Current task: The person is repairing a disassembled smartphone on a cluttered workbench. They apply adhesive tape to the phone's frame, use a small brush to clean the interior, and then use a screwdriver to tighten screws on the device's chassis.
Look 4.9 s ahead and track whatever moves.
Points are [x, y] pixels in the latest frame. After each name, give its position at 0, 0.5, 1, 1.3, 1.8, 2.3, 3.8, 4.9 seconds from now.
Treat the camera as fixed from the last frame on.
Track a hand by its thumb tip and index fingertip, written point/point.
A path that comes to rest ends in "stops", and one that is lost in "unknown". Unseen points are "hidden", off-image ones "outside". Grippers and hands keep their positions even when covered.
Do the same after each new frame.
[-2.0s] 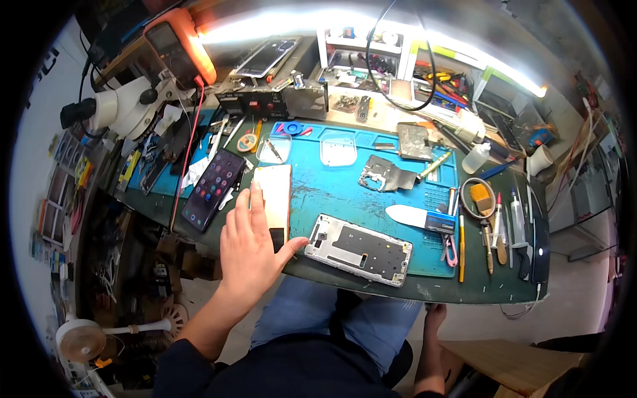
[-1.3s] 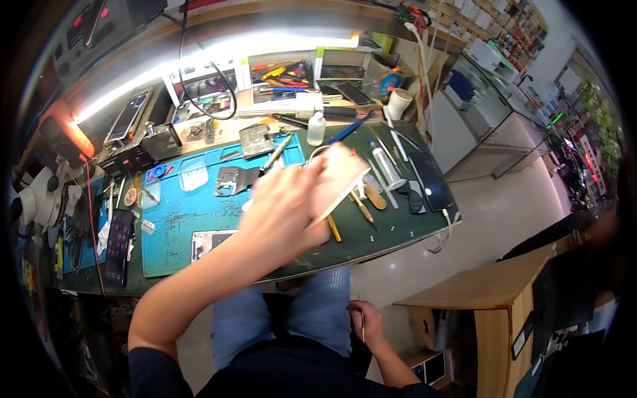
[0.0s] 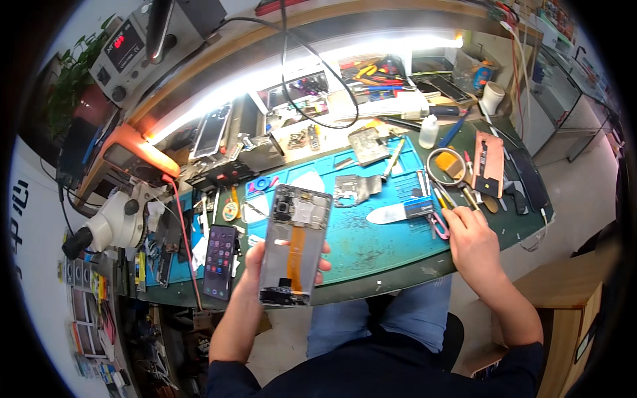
disassembled smartphone chassis: [295, 245] [313, 260] [323, 277] [329, 262] stops
roll of amber tape: [446, 166] [446, 166] [446, 166] [446, 166] [447, 148] [375, 312] [390, 314] [394, 324]
pink-handled snips: [437, 224] [437, 224] [437, 224] [437, 224] [437, 224] [437, 224] [420, 333] [422, 327]
thin silver tool with yellow tip: [451, 200] [458, 201] [463, 216] stops
left hand: [251, 241]/[319, 233] [275, 246]/[340, 247] [313, 259]/[315, 259] [299, 238]/[300, 223] [302, 314]/[298, 271] [353, 325]/[362, 309] [371, 329]/[374, 298] [371, 326]/[385, 324]
right hand: [451, 233]/[445, 211] [473, 236]/[461, 225] [494, 241]/[494, 227] [488, 232]/[487, 220] [452, 168]/[448, 164] [466, 235]/[464, 221] [398, 330]/[398, 315] [401, 331]/[403, 316]

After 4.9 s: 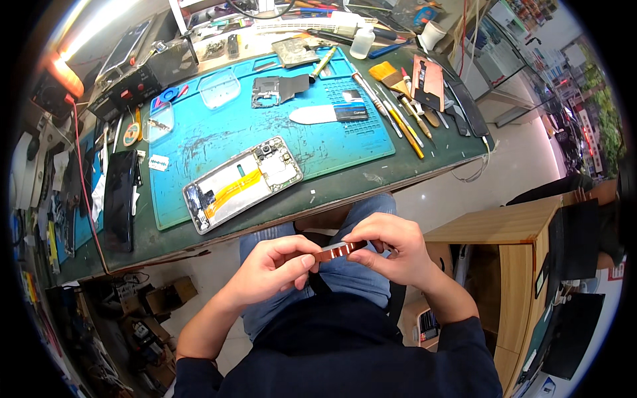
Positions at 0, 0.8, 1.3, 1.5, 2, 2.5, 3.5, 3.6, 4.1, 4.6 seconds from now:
roll of amber tape: [336, 252] [349, 234] [349, 242] [351, 241] [352, 240] [353, 237] [321, 127] [321, 128] [330, 131] [329, 132]
pink-handled snips: [378, 246] [376, 270] [367, 275] [369, 268] [364, 269] [378, 270] [329, 167] [329, 168] [369, 133] [370, 117]
left hand: [309, 258]/[325, 254] [320, 246]/[321, 221] [318, 246]/[324, 223] [318, 244]/[318, 211] [324, 247]/[330, 217] [323, 240]/[318, 201] [308, 89]/[324, 55] [310, 102]/[332, 64] [309, 104]/[328, 64] [317, 107]/[334, 65]
right hand: [347, 260]/[348, 239] [336, 268]/[345, 253] [332, 273]/[341, 257] [333, 269]/[342, 255] [334, 267]/[345, 253] [340, 270]/[351, 256] [324, 167]/[333, 158] [324, 166]/[336, 153] [385, 122]/[393, 110] [383, 133]/[385, 115]

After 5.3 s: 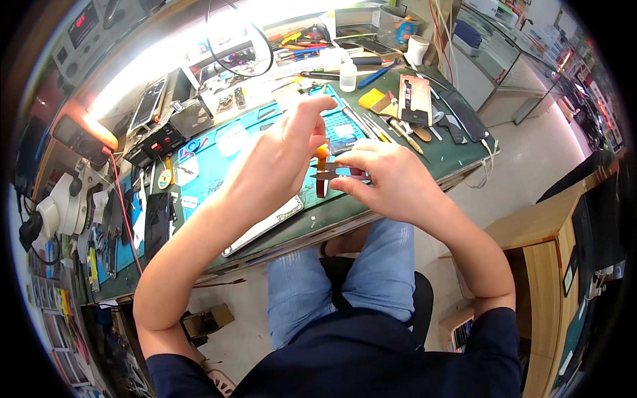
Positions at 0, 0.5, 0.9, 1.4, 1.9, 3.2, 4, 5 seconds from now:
disassembled smartphone chassis: [261, 217] [261, 217] [261, 217] [261, 217] [261, 217] [261, 217] [261, 217] [246, 186]
roll of amber tape: [321, 177] [324, 175] [342, 144] [342, 144] [342, 144] [342, 144] [342, 144] [339, 128]
pink-handled snips: [336, 172] [344, 164] [376, 128] [385, 133] stops
strip of amber tape: [322, 152] [321, 148] [297, 147] [284, 157] [277, 184] [281, 187] [282, 185] hidden
left hand: [315, 142]/[325, 106] [314, 133]/[317, 89] [285, 133]/[277, 114] [265, 152]/[266, 136] [262, 192]/[273, 158] [258, 224]/[267, 191] [256, 216]/[268, 182] [231, 204]/[234, 186]
right hand: [336, 187]/[341, 165] [342, 177]/[348, 159] [374, 131]/[379, 111] [298, 160]/[291, 151] [302, 183]/[290, 178] [313, 196]/[296, 183] [314, 197]/[296, 183] [355, 141]/[350, 128]

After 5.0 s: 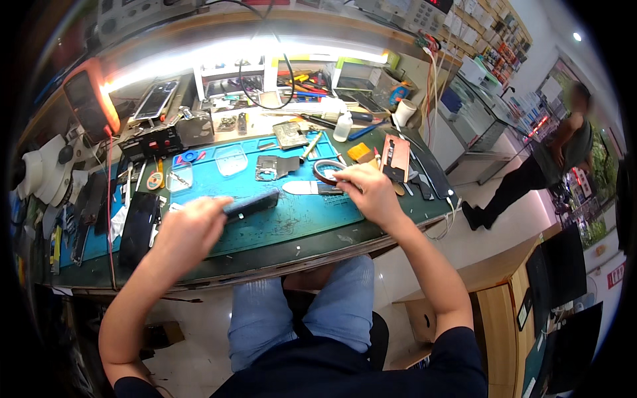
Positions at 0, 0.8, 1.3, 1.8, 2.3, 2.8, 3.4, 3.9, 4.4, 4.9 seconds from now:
disassembled smartphone chassis: [237, 208] [237, 233] [255, 246] [257, 250] [265, 256] [263, 254] [262, 254] [261, 250] stops
gold-handled craft knife: hidden [377, 191] [349, 206] [323, 227] [324, 232] [326, 232] [324, 229] [321, 234] [319, 233] [321, 228]
left hand: [221, 222]/[226, 205] [225, 270]/[212, 216] [262, 293]/[241, 249] [234, 286]/[244, 272] [255, 285]/[268, 272] [251, 280]/[266, 269] [253, 280]/[265, 270] [253, 274]/[264, 263] stops
right hand: [340, 186]/[338, 174] [388, 204]/[384, 189] [348, 212]/[343, 202] [316, 236]/[309, 217] [317, 240]/[309, 228] [316, 239]/[309, 226] [314, 239]/[306, 224] [317, 244]/[309, 227] [312, 242]/[304, 225] [313, 240]/[305, 224]

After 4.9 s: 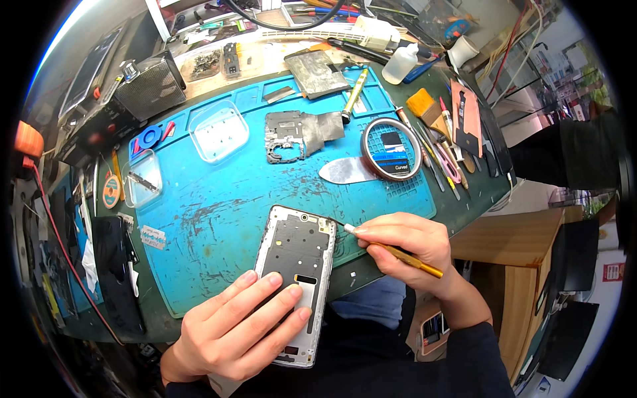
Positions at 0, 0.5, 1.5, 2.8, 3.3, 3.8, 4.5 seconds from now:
gold-handled craft knife: [391, 250] [391, 248] [398, 242] [371, 239] [374, 241] [370, 236] [356, 232]
right hand: [368, 250]/[359, 232] [366, 247]/[358, 229] [376, 232]/[359, 227] [338, 239]/[327, 219] [337, 239]/[326, 218] [331, 235]/[320, 217] [322, 228]/[310, 211]

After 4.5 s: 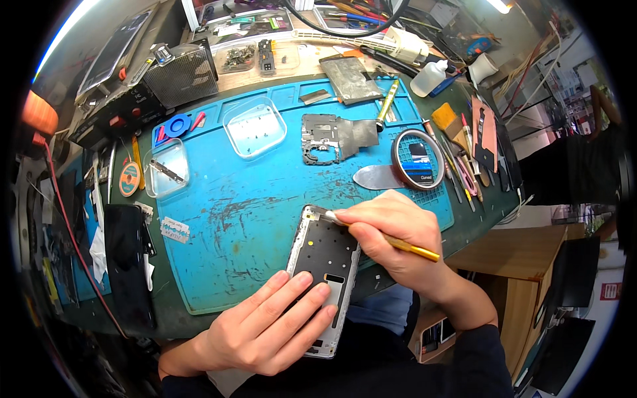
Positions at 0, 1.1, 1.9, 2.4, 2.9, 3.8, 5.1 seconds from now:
disassembled smartphone chassis: [322, 281] [322, 280] [322, 281] [322, 280] [323, 278] [293, 260] [319, 283]
gold-handled craft knife: [384, 237] [409, 253] [405, 248] [388, 243] [383, 234] [415, 227] [435, 233]
left hand: [308, 322]/[323, 303] [312, 319]/[324, 304] [309, 319]/[324, 305] [307, 320]/[326, 307] [309, 320]/[324, 302] [285, 320]/[270, 268] [320, 295]/[337, 278]
right hand: [352, 231]/[342, 214] [385, 252]/[379, 234] [380, 249]/[373, 228] [362, 241]/[353, 220] [352, 235]/[342, 216] [376, 225]/[369, 209] [416, 228]/[399, 193]

